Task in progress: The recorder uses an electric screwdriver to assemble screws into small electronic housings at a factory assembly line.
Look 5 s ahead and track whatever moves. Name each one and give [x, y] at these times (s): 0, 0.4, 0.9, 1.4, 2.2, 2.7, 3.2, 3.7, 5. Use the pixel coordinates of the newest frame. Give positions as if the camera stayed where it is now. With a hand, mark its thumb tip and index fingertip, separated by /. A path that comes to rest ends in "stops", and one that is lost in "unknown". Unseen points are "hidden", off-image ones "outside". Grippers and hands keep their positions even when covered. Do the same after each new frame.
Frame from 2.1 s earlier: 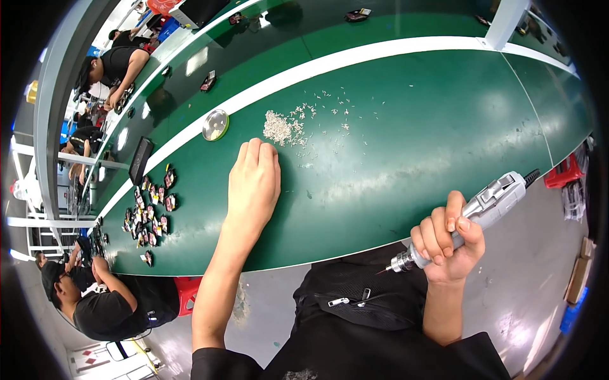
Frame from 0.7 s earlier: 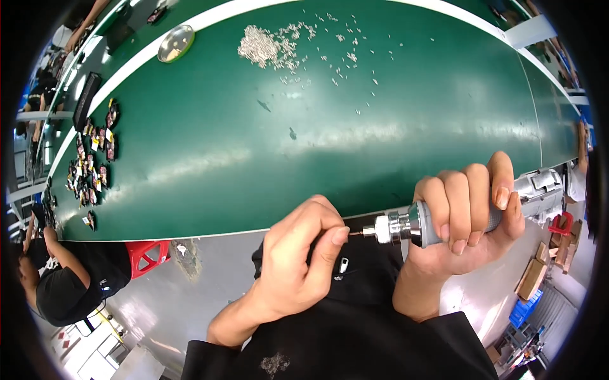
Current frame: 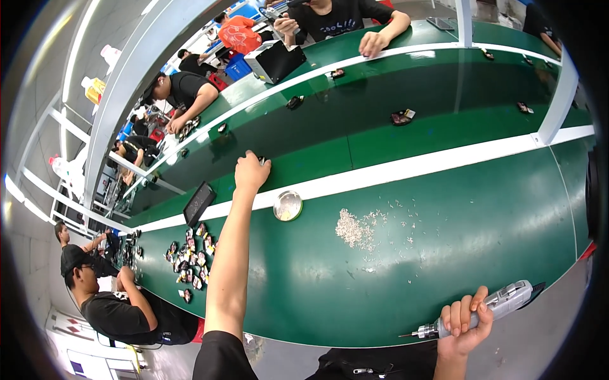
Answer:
silver electric screwdriver: [476, 312] [476, 317] [424, 351] [422, 346] [438, 324] [424, 327] [437, 333] [487, 310] [471, 333]
small black electronic housing: [260, 161] [291, 216] [383, 321] [392, 327] [393, 335] [395, 337] [390, 335] [226, 220] [226, 220]
left hand: [266, 162]/[252, 158] [294, 228]/[293, 208] [369, 331]/[381, 314] [377, 338]/[386, 323] [373, 346]/[382, 330] [375, 347]/[383, 331] [369, 348]/[383, 330] [324, 274]/[320, 262] [367, 322]/[369, 320]
right hand: [484, 299]/[477, 307] [477, 315]/[470, 321] [419, 352]/[412, 356] [396, 347]/[394, 348] [456, 317]/[443, 320] [421, 329]/[423, 325] [384, 358]/[396, 344] [487, 301]/[481, 305] [476, 321]/[468, 327]

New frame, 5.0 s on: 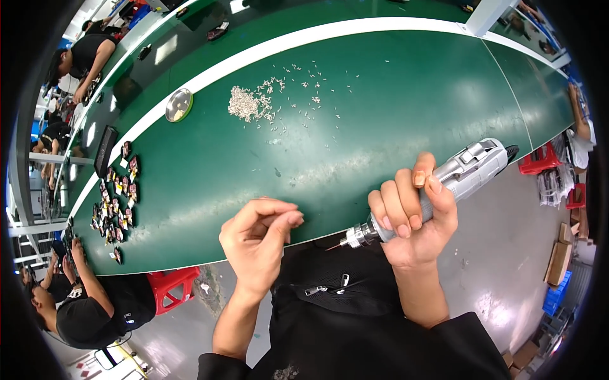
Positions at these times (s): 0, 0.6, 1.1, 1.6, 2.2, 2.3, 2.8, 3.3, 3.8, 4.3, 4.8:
silver electric screwdriver: [433, 193] [418, 224] [416, 219] [418, 177] [408, 173] [410, 171] [414, 172] [396, 216] [385, 233] [430, 215] [405, 170]
small black electronic housing: [218, 31] [218, 31] [218, 31] [218, 31] [191, 49] [188, 48] [243, 94] [306, 183] [327, 199] [335, 209] [335, 209]
left hand: [287, 208]/[288, 205] [299, 239]/[315, 255] [318, 237]/[320, 249] [233, 157]/[250, 157] [194, 55]/[186, 44] [189, 54]/[189, 39] [234, 123]/[241, 87] [303, 209]/[306, 180] [318, 216]/[322, 193] [323, 241]/[331, 211] [323, 245]/[331, 216]
right hand: [435, 176]/[425, 184] [468, 190]/[448, 192] [455, 190]/[435, 194] [432, 152]/[422, 156] [398, 169]/[393, 171] [397, 170]/[393, 172] [398, 173]/[395, 171] [379, 219]/[375, 220] [362, 233]/[360, 232] [423, 220]/[416, 220] [435, 149]/[409, 163]

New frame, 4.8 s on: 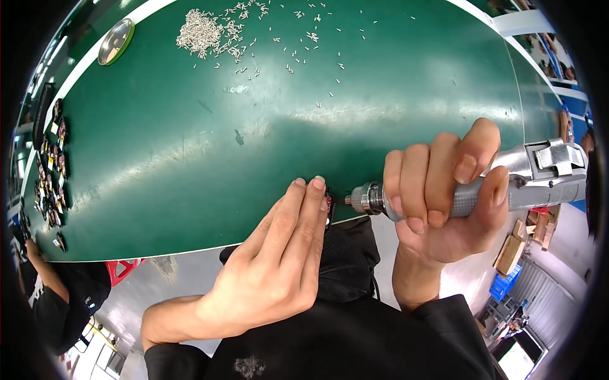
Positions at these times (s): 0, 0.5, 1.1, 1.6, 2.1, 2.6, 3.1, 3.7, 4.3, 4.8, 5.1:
silver electric screwdriver: [462, 188] [467, 199] [509, 197] [472, 177] [471, 182] [483, 262] [469, 259] [465, 248] [468, 262] [473, 277] [473, 265]
small black electronic housing: [327, 209] [325, 208] [122, 157] [72, 145] stops
left hand: [295, 240]/[309, 205] [291, 241]/[305, 206] [129, 174]/[102, 144] [189, 73]/[190, 60] [159, 95]/[157, 94] [288, 261]/[298, 258] [287, 258]/[291, 268] [305, 263]/[297, 261] [300, 258]/[321, 253] [307, 256]/[327, 253] [317, 252]/[328, 248]
right hand: [514, 178]/[469, 179] [396, 225]/[402, 192] [523, 201]/[506, 197] [481, 166]/[472, 170] [479, 166]/[470, 170] [540, 230]/[529, 250] [536, 237]/[522, 247] [533, 224]/[521, 229] [536, 245]/[523, 252] [538, 272]/[525, 275] [532, 249]/[519, 258]

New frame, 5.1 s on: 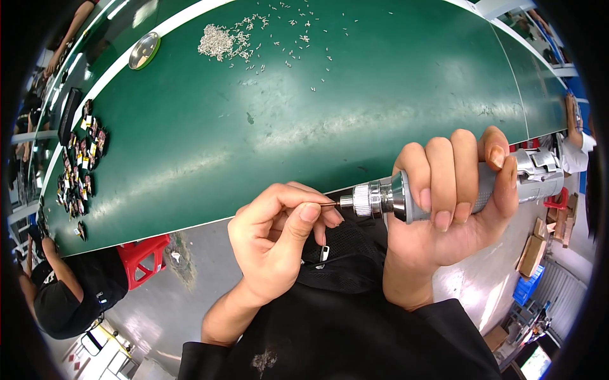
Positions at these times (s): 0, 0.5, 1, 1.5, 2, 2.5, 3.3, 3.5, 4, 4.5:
silver electric screwdriver: [457, 189] [457, 147] [435, 131] [431, 122] [439, 135] [417, 155] [376, 190] [377, 187] [440, 122] [410, 96]
small black electronic housing: outside outside outside outside outside [296, 154] [321, 156] [324, 161] [323, 168] [322, 168]
left hand: [313, 204]/[324, 203] [319, 204]/[280, 121] outside outside [197, 3]/outside [280, 182]/[298, 145] [298, 178]/[308, 149] [303, 185]/[310, 158] [300, 198]/[306, 166] [301, 189]/[305, 164]
right hand: [519, 166]/[501, 167] [496, 120]/[491, 118] [438, 121]/[427, 125] [428, 114]/[419, 118] [430, 120]/[423, 123] unknown

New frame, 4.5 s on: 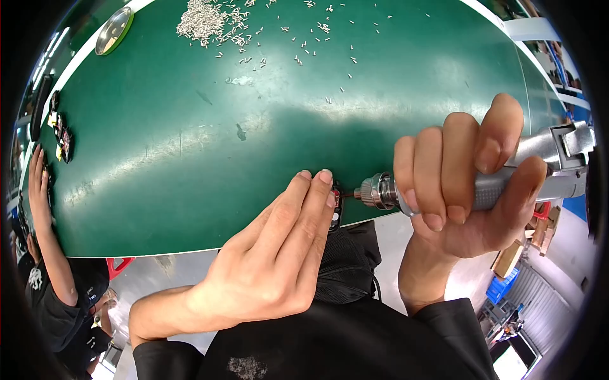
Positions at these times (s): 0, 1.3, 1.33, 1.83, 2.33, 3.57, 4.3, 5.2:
silver electric screwdriver: [481, 178] [482, 186] [477, 184] [483, 187] [484, 195] [486, 206] [472, 170] [447, 195]
small black electronic housing: [335, 209] [62, 132] stops
small black electronic housing: hidden hidden hidden hidden hidden hidden outside [330, 228]
left hand: [304, 223]/[312, 196] [130, 124]/[108, 97] [149, 112]/[133, 84] [186, 56]/[182, 50] [204, 137]/[202, 146] [299, 209]/[309, 199] outside [260, 219]/[293, 183]
right hand: [547, 164]/[493, 166] [494, 182]/[480, 182] [484, 177]/[470, 178] [478, 185]/[467, 187] [481, 183]/[469, 184] [522, 174]/[520, 180] [462, 162]/[453, 158] [423, 187]/[423, 189]

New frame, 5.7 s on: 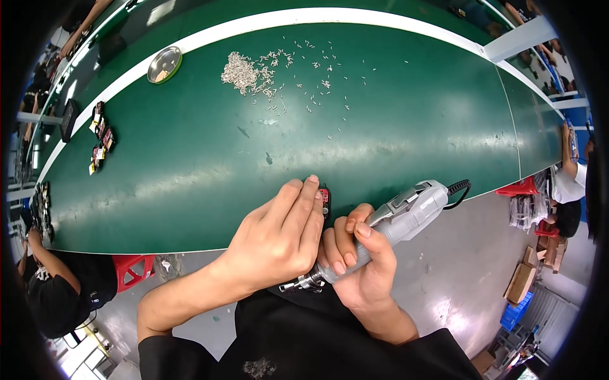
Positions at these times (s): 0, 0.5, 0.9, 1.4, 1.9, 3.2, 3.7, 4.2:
silver electric screwdriver: [378, 231] [390, 226] [447, 192] [432, 176] [415, 176] [444, 186] [443, 186] [448, 215]
small black electronic housing: [324, 201] [330, 210] [331, 215] [335, 217] [326, 216] [83, 188] stops
left hand: [306, 212]/[316, 194] [309, 236]/[318, 207] [303, 237]/[318, 208] [312, 236]/[320, 210] [308, 242]/[319, 211] [220, 67]/[224, 62] [209, 66]/[206, 70] [274, 229]/[278, 246]
right hand: [364, 226]/[358, 229] [375, 226]/[370, 224] [466, 174]/[440, 171] [456, 150]/[421, 168] [370, 207]/[376, 193] [446, 174]/[437, 178] [444, 173]/[437, 176] [472, 190]/[462, 195]

